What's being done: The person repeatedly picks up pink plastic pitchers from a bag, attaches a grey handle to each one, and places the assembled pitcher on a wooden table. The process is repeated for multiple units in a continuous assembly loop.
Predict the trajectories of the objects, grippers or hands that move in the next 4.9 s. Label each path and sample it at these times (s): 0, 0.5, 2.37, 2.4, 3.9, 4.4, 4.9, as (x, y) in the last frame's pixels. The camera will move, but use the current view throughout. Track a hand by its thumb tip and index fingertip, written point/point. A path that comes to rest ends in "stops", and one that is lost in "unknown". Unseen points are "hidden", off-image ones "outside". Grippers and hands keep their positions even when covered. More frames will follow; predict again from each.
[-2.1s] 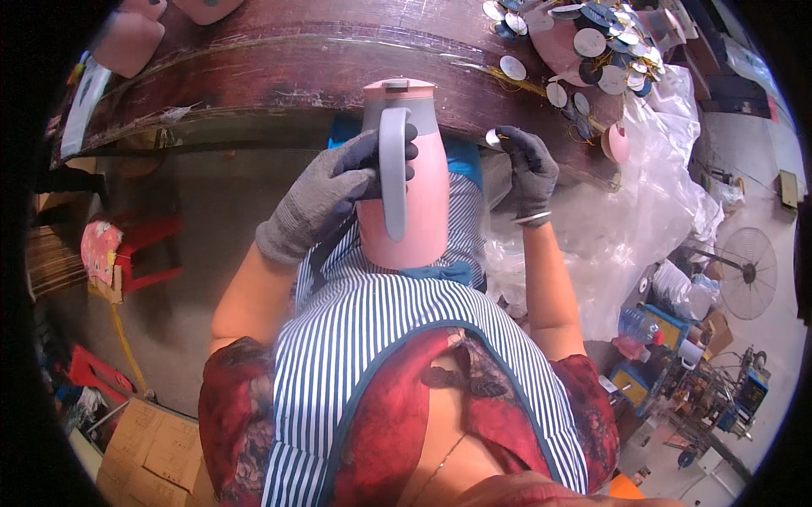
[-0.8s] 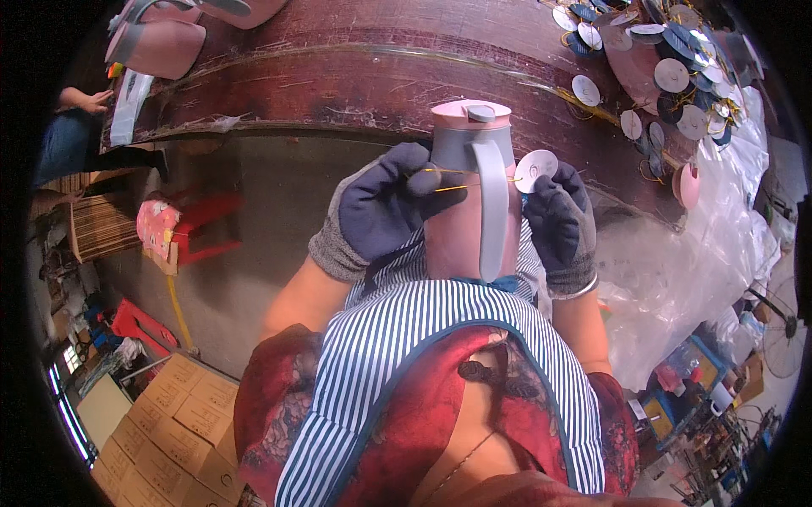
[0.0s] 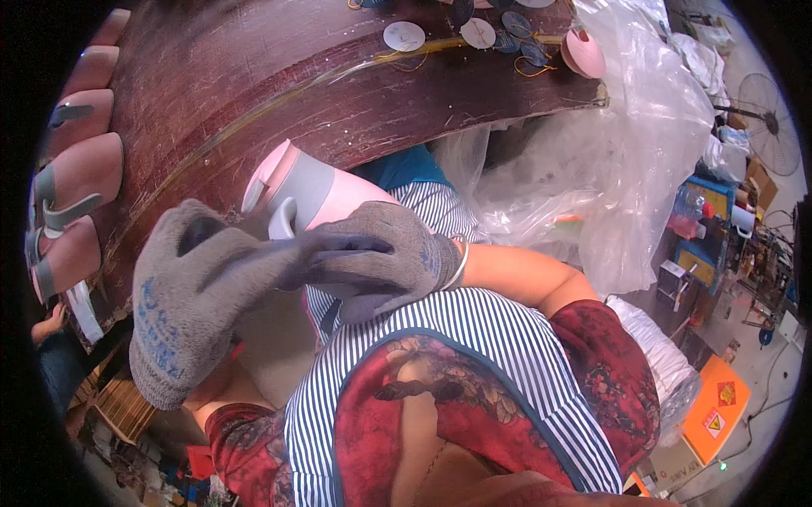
pink pitcher with grey handle: (324, 203) (346, 228) (329, 382) (329, 384) (67, 253) (72, 264) (72, 264)
left hand: (252, 278)/(293, 219) (238, 262)/(213, 224) (194, 321)/(192, 305) (192, 325)/(188, 309) (63, 223)/(59, 201) unknown
right hand: (354, 309)/(319, 260) (514, 156)/(513, 149) (451, 375)/(411, 318) (454, 376)/(414, 317) (384, 182)/(362, 183) (421, 179)/(397, 175) (533, 269)/(529, 271)

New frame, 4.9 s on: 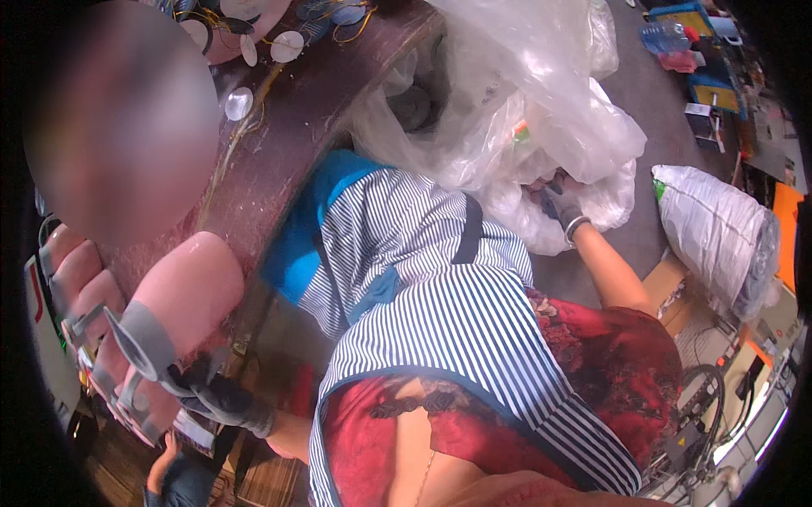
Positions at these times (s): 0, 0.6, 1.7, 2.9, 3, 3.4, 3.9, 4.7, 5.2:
pink pitcher with grey handle: (180, 302) (266, 337) (279, 263) (278, 285) (289, 276) (369, 288) (314, 286) (340, 229) (341, 226)
round hang tag with gold string: (239, 104) (239, 104) (239, 104) (239, 104) (239, 104) (239, 104) (268, 125) (263, 196) (268, 278)
pink pitcher lid: hidden hidden (255, 305) (291, 281) (319, 219) (269, 255) (220, 296) (230, 254) (211, 281)
left hand: (192, 366)/(166, 363) (203, 368)/(177, 362) (321, 376)/(277, 370) (343, 322)/(294, 323) (350, 310)/(306, 306) (324, 350)/(290, 323) (256, 347)/(256, 310) (301, 292)/(274, 277) (233, 350)/(218, 323)
right hand: (541, 188)/(541, 191) (525, 168)/(535, 150) (313, 338)/(271, 252) (244, 294)/(221, 259) (245, 216)/(269, 213) (350, 370)/(279, 329) (339, 150)/(276, 135) (300, 273)/(283, 254) (274, 230)/(267, 238)

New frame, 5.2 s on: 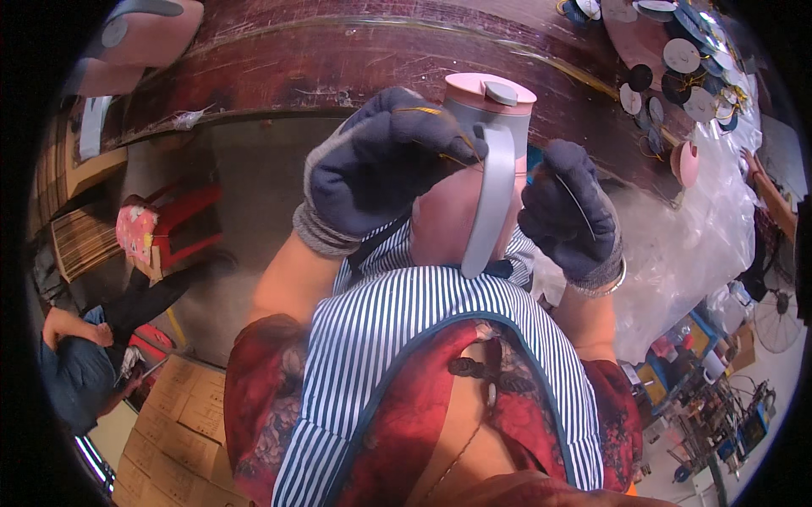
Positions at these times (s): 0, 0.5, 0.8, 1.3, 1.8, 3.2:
pink pitcher with grey handle: (472, 177) (512, 162) (500, 154) (482, 169) (464, 178) (355, 181)
round hang tag with gold string: (574, 203) (543, 158) (522, 130) (484, 88) (416, 98) hidden
pink pitcher lid: (490, 89) (505, 80) (500, 80) (499, 84) (449, 83) hidden
left hand: (395, 142)/(443, 111) (427, 173)/(476, 137) (459, 154)/(504, 125) (443, 131)/(448, 69) (367, 116)/(379, 87) (237, 156)/(237, 131)
right hand: (573, 174)/(539, 151) (535, 177)/(501, 138) (529, 193)/(503, 156) (504, 185)/(505, 126) (606, 215)/(601, 201) (495, 229)/(523, 190)

